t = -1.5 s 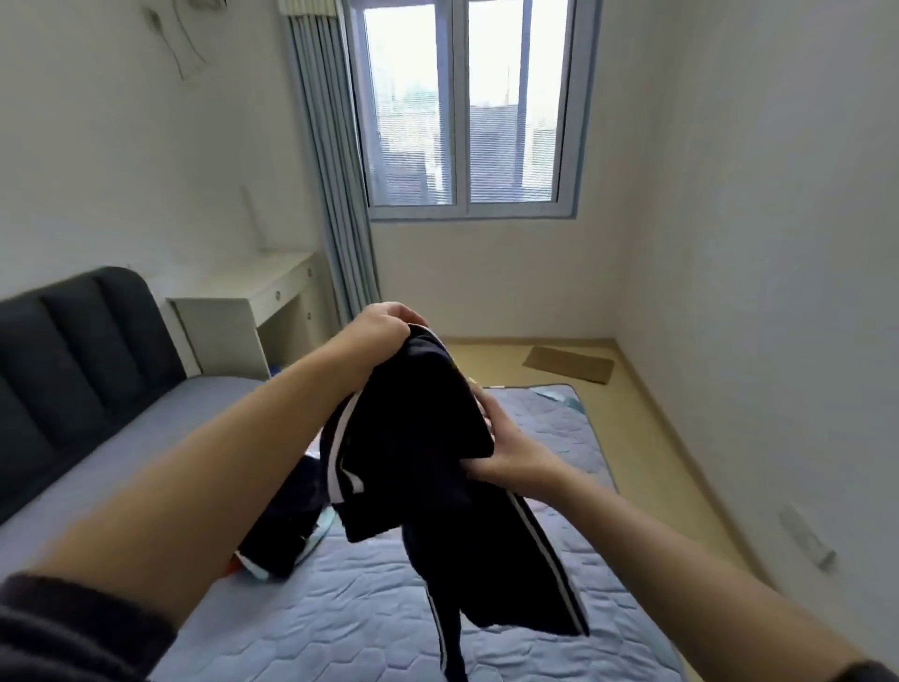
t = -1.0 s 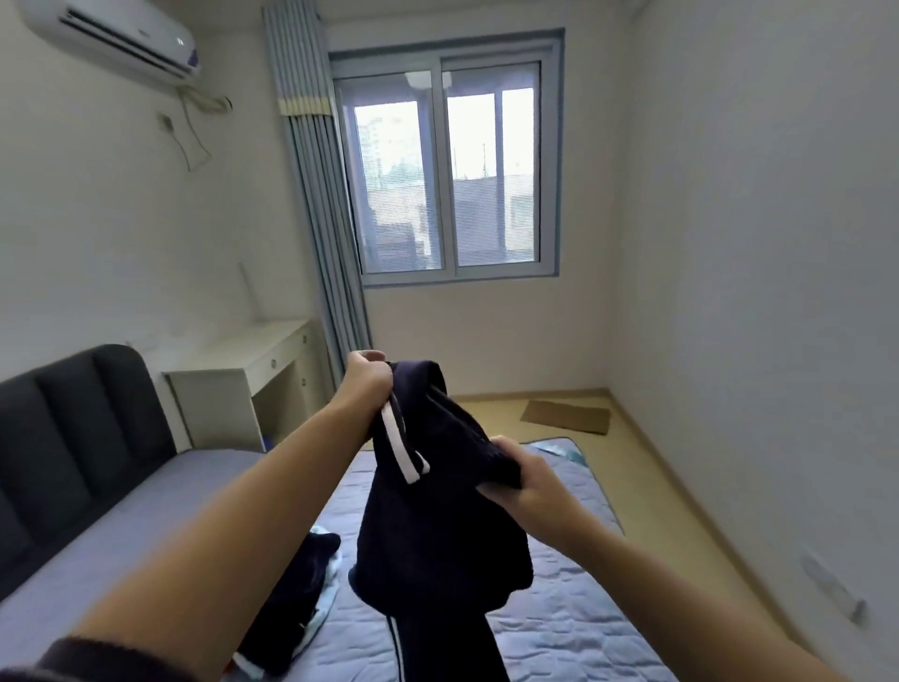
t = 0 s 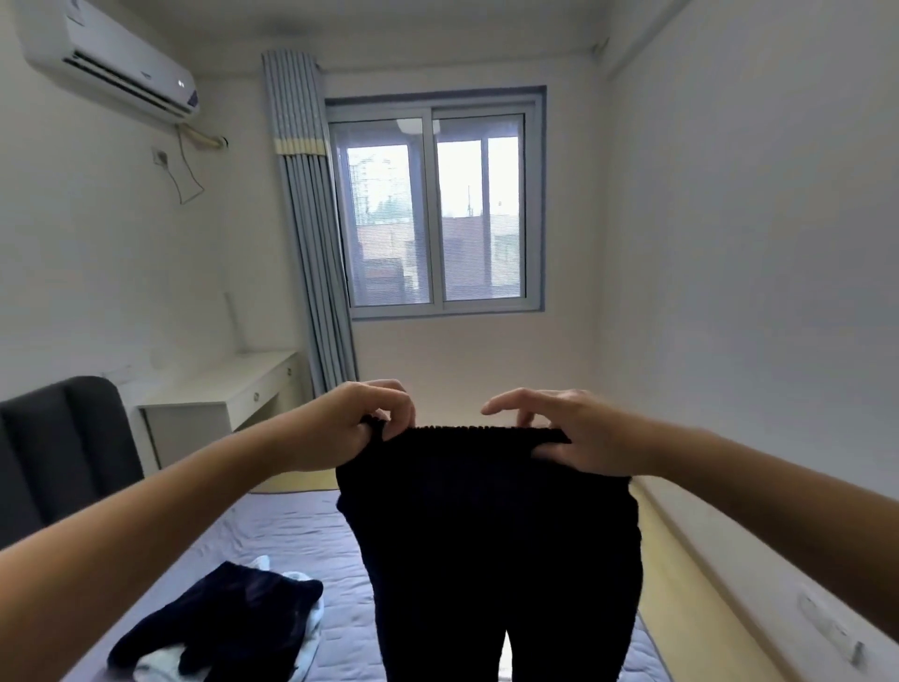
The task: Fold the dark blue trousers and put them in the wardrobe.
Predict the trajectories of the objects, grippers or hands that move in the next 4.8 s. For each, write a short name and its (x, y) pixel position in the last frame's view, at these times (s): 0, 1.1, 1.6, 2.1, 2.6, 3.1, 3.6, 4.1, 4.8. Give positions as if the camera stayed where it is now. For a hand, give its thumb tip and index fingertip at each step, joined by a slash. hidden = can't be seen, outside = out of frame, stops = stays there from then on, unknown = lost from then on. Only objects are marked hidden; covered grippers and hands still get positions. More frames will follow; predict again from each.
dark blue trousers with white stripes: (494, 562) (473, 531) (467, 496) (467, 601) outside outside outside outside outside
left hand: (361, 433)/(392, 437) (354, 377)/(357, 375) (351, 338)/(332, 336) (365, 414)/(354, 410) (441, 584)/(429, 580) (331, 646)/(363, 633) (435, 615)/(453, 629) (444, 631)/(462, 629) (473, 631)/(486, 585)
right hand: (523, 454)/(478, 410) (569, 380)/(577, 377) (581, 340)/(611, 338) (557, 426)/(559, 403) (482, 588)/(487, 580) (543, 609)/(540, 613) (495, 636)/(477, 624) (512, 614)/(502, 600) (546, 560)/(541, 546)

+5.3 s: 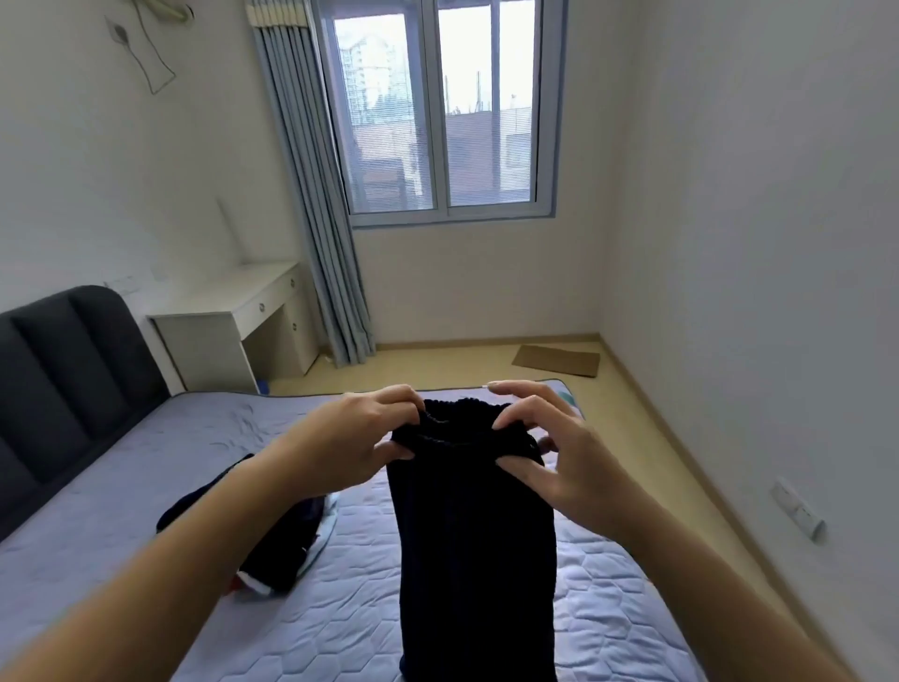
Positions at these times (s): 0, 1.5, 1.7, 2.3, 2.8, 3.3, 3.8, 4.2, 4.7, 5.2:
dark blue trousers with white stripes: (475, 555) (426, 350) (475, 328) (481, 261) (459, 307) (494, 256) (460, 294) (456, 308) (452, 400) (445, 396)
left hand: (411, 449)/(417, 429) (353, 197)/(338, 178) (416, 204)/(403, 186) outside (405, 29)/(391, 12) (396, 45)/(416, 77) (430, 53)/(420, 13) (424, 226)/(419, 198) (408, 195)/(417, 173) (418, 232)/(434, 217)
right hand: (497, 456)/(492, 429) (485, 179)/(478, 193) (504, 162)/(505, 176) outside (519, 71)/outside (536, 38)/(517, 91) (516, 48)/(514, 12) (489, 213)/(492, 189) (479, 190)/(473, 187) (496, 245)/(500, 232)

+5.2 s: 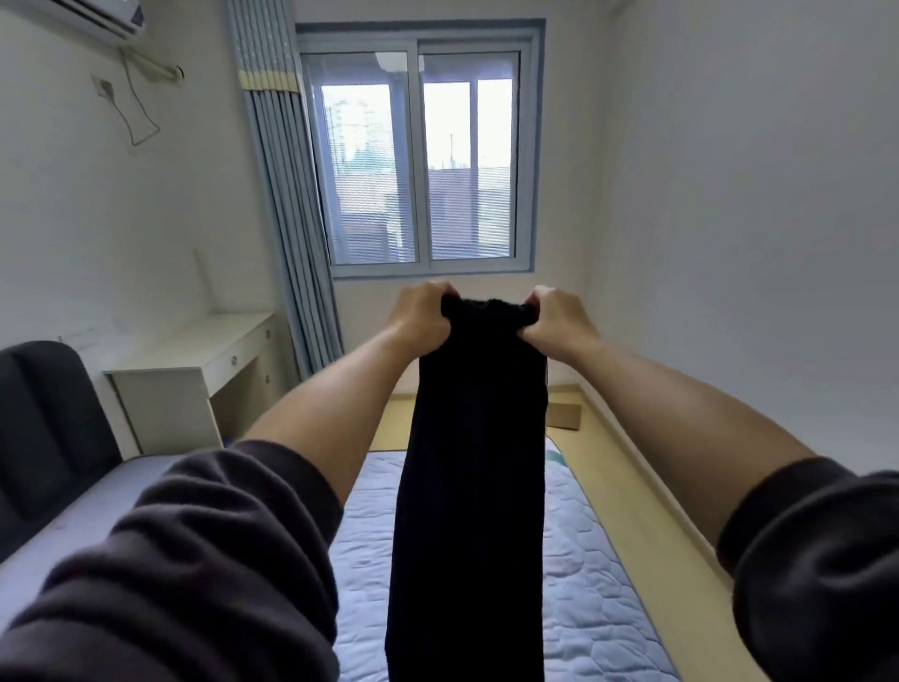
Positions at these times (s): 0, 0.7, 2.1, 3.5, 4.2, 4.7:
dark blue trousers with white stripes: (471, 499) (517, 604) outside outside outside outside
left hand: (439, 317)/(455, 300) (458, 577)/(479, 554) outside/(484, 681) outside outside outside
right hand: (521, 330)/(523, 315) (566, 605)/(569, 582) outside outside outside outside

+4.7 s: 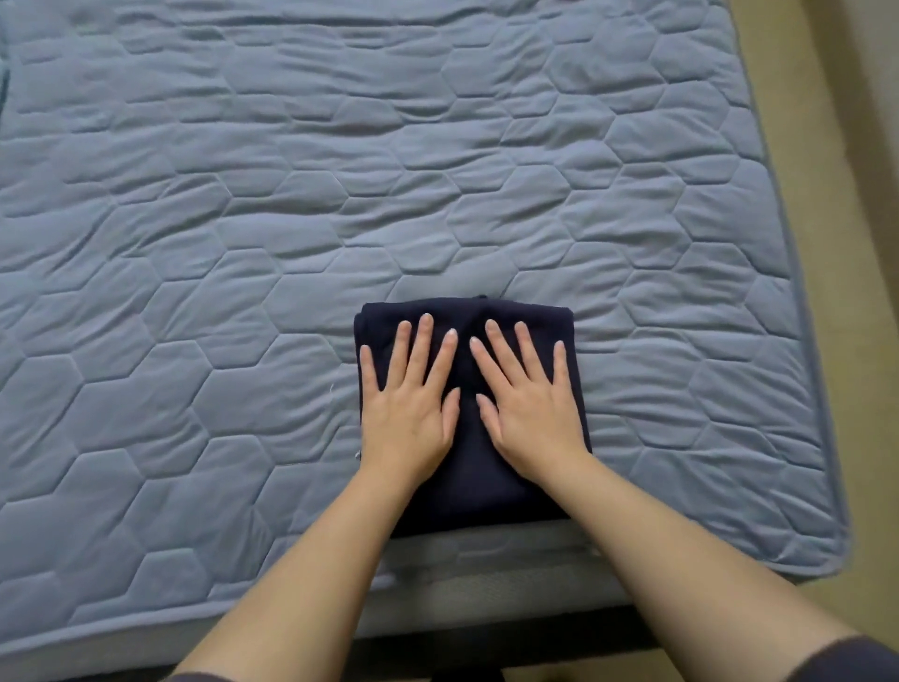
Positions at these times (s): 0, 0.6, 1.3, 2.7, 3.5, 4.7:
dark blue trousers with white stripes: (471, 415) (474, 416) (470, 459) hidden hidden hidden
left hand: (451, 391)/(443, 336) (391, 329)/(353, 314) (406, 442)/(408, 450) unknown
right hand: (479, 399)/(479, 341) (554, 341)/(585, 316) (538, 446)/(534, 462) unknown

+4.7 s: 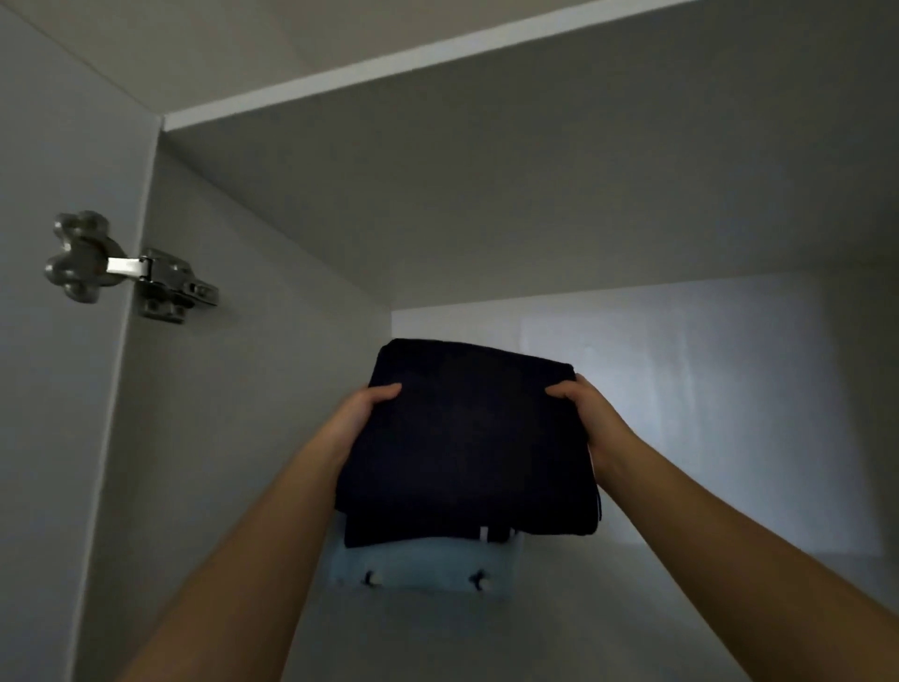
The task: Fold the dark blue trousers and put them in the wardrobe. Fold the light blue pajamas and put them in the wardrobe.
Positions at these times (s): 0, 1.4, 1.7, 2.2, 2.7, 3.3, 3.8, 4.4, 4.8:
dark blue trousers with white stripes: (471, 439) (444, 481) (442, 493) (438, 491) (426, 482) (426, 482) hidden hidden hidden
left hand: (409, 388)/(422, 397) (415, 435)/(412, 398) (444, 465)/(434, 439) (446, 468)/(435, 441) (461, 473)/(431, 467) outside/(703, 679) unknown
right hand: (541, 393)/(536, 374) (468, 435)/(484, 394) (443, 473)/(454, 440) (443, 485)/(451, 461) (541, 534)/(538, 511) outside unknown

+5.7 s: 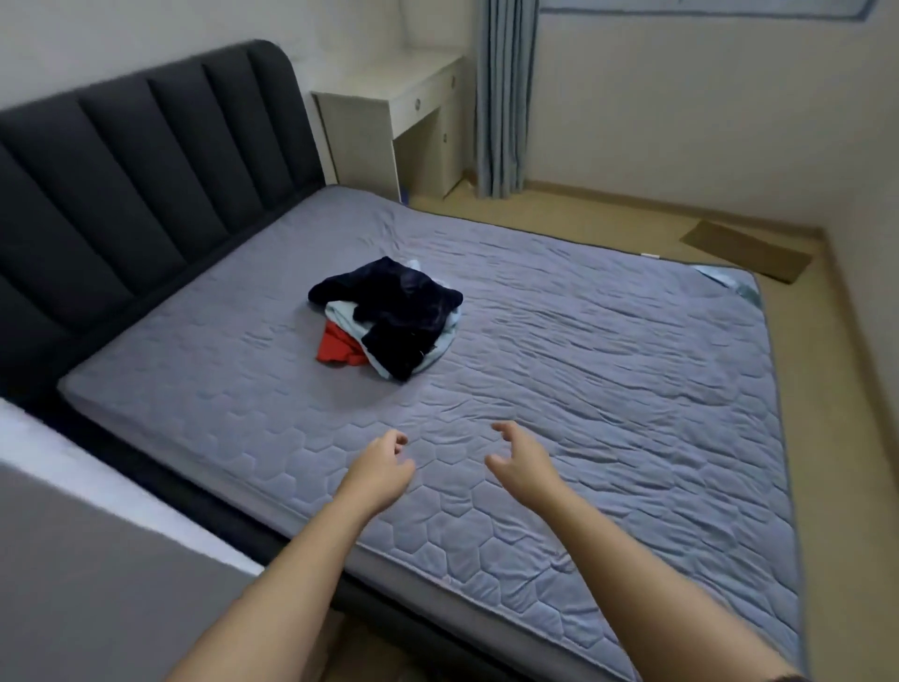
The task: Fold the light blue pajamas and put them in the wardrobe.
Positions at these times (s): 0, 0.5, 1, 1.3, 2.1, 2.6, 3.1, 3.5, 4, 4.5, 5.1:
light blue penguin-print pajamas: (354, 328) (354, 328) (354, 328) (354, 328) (444, 367) (401, 438) (401, 438) (397, 395) (386, 349) (479, 250) outside
dark navy fleece garment: (396, 309) (396, 309) (396, 309) (399, 315) (398, 403) (384, 366) (329, 411) (341, 406) (325, 394) (391, 354) (391, 354)
left hand: (410, 461)/(405, 441) (392, 413)/(394, 385) (396, 369)/(417, 339) (390, 363)/(400, 355) (417, 505)/(426, 500) (393, 398)/(399, 378) (292, 422)/(292, 394) (337, 439)/(371, 425) (368, 431)/(375, 395) (460, 231)/(461, 233) outside
right hand: (485, 453)/(491, 423) (441, 445)/(457, 403) (450, 463)/(452, 426) (449, 464)/(451, 425) (458, 436)/(463, 432) (416, 382)/(408, 375) (400, 432)/(421, 403) (411, 437)/(408, 430) (433, 367)/(423, 361) (527, 230)/(520, 218) (850, 78)/(839, 50)

